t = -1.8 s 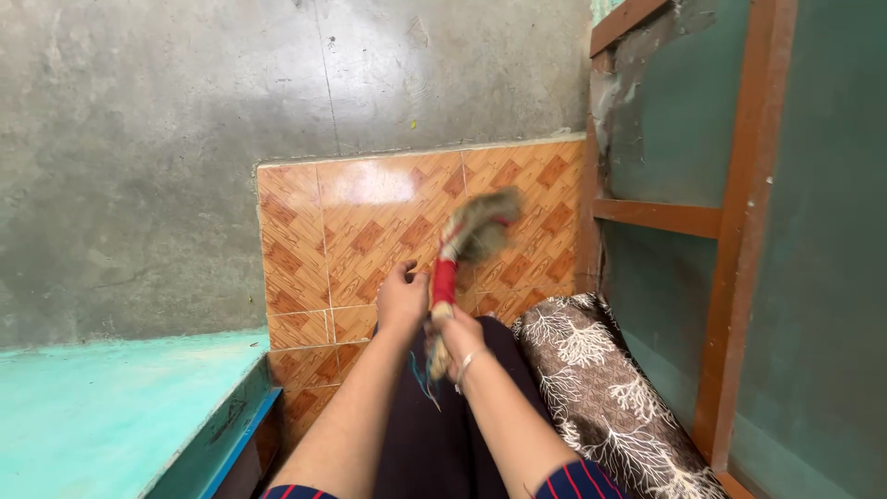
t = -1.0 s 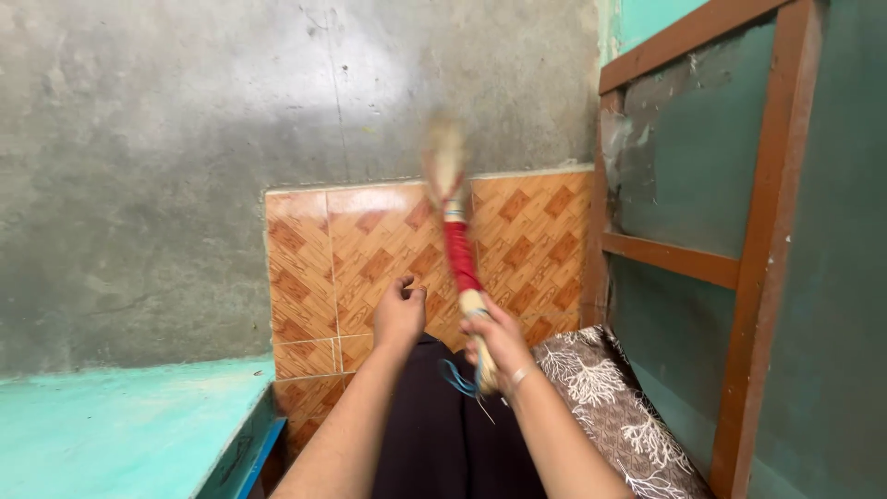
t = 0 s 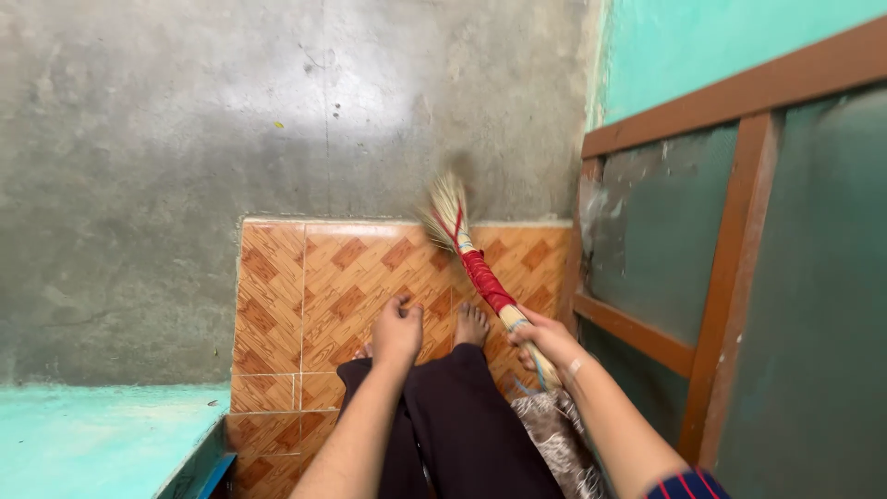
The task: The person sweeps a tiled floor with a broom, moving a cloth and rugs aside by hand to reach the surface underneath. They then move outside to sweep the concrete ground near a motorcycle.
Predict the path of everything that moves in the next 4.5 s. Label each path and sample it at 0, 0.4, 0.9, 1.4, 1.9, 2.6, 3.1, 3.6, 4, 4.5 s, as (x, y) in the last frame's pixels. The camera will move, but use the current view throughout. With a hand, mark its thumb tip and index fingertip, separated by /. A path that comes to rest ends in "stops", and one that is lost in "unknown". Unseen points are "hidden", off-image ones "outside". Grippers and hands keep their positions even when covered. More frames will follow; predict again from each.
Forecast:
grass broom with red-wrapped handle: (475, 263) (533, 254) (548, 206) (472, 193) (476, 172) (342, 233) (422, 256) (434, 217) (399, 242) (338, 261)
left hand: (417, 305)/(405, 297) (431, 288)/(418, 281) (425, 280)/(414, 275) (439, 247)/(433, 238) (425, 254)/(417, 239) (337, 286)/(331, 276) (354, 304)/(346, 297) (381, 314)/(374, 309) (370, 309)/(361, 305) (323, 322)/(310, 319)
right hand: (511, 341)/(509, 306) (523, 306)/(528, 293) (544, 294)/(559, 260) (501, 278)/(509, 241) (495, 236)/(497, 219) (370, 273)/(372, 276) (499, 288)/(483, 262) (506, 254)/(488, 221) (477, 266)/(459, 236) (412, 279)/(399, 251)

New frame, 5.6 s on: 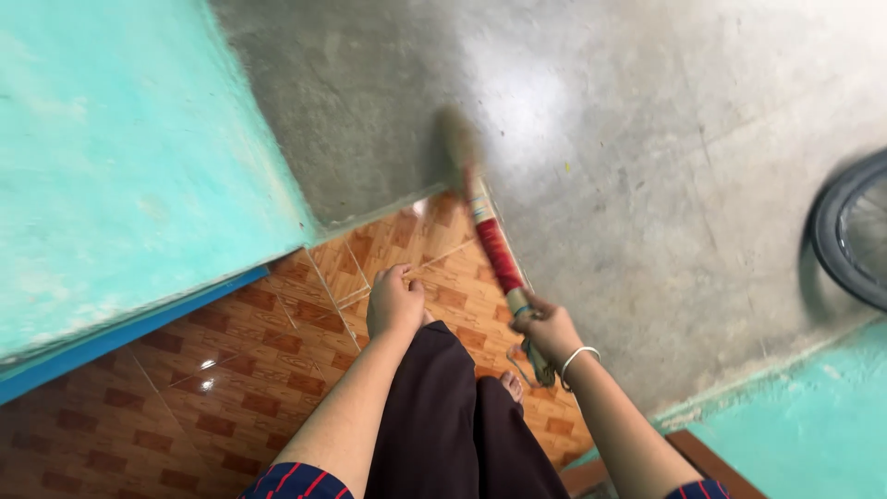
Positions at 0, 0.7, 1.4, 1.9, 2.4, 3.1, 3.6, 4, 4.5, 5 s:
grass broom with red-wrapped handle: (488, 231) (468, 191) (390, 200) (487, 164) (379, 216) (323, 134) (420, 51) (301, 62) (423, 12) (294, 2)
left hand: (417, 278)/(408, 265) (363, 254)/(355, 242) (345, 220)/(342, 211) (355, 197)/(351, 190) (374, 175)/(369, 168) (332, 149)/(329, 145) (286, 114)/(280, 112) (287, 93)/(280, 90) (297, 73)/(293, 74) (306, 36)/(301, 41)
right hand: (512, 325)/(522, 289) (517, 285)/(523, 246) (449, 281)/(455, 244) (507, 225)/(513, 208) (436, 274)/(427, 237) (386, 215)/(389, 176) (415, 122)/(442, 107) (348, 126)/(354, 100) (403, 72)/(432, 70) (336, 65)/(345, 48)

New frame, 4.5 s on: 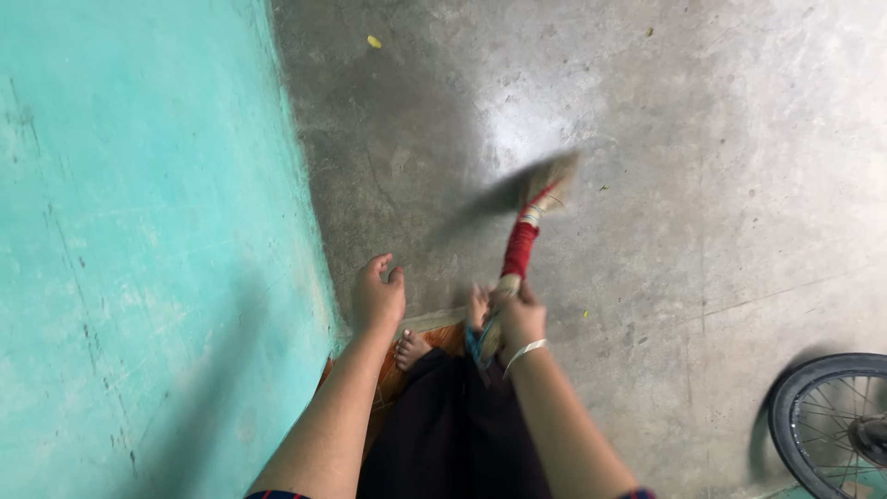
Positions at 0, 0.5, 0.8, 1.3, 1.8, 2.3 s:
grass broom with red-wrapped handle: (524, 233) (400, 178) (514, 152) (401, 192) (354, 173) (317, 93)
left hand: (396, 269)/(387, 257) (407, 221)/(397, 215) (426, 188)/(416, 183) (421, 174)/(411, 169) (359, 161)/(359, 152) (327, 142)/(328, 134)
right hand: (497, 291)/(516, 278) (430, 254)/(436, 227) (498, 221)/(516, 208) (444, 268)/(440, 236) (408, 239)/(403, 214) (359, 174)/(366, 157)

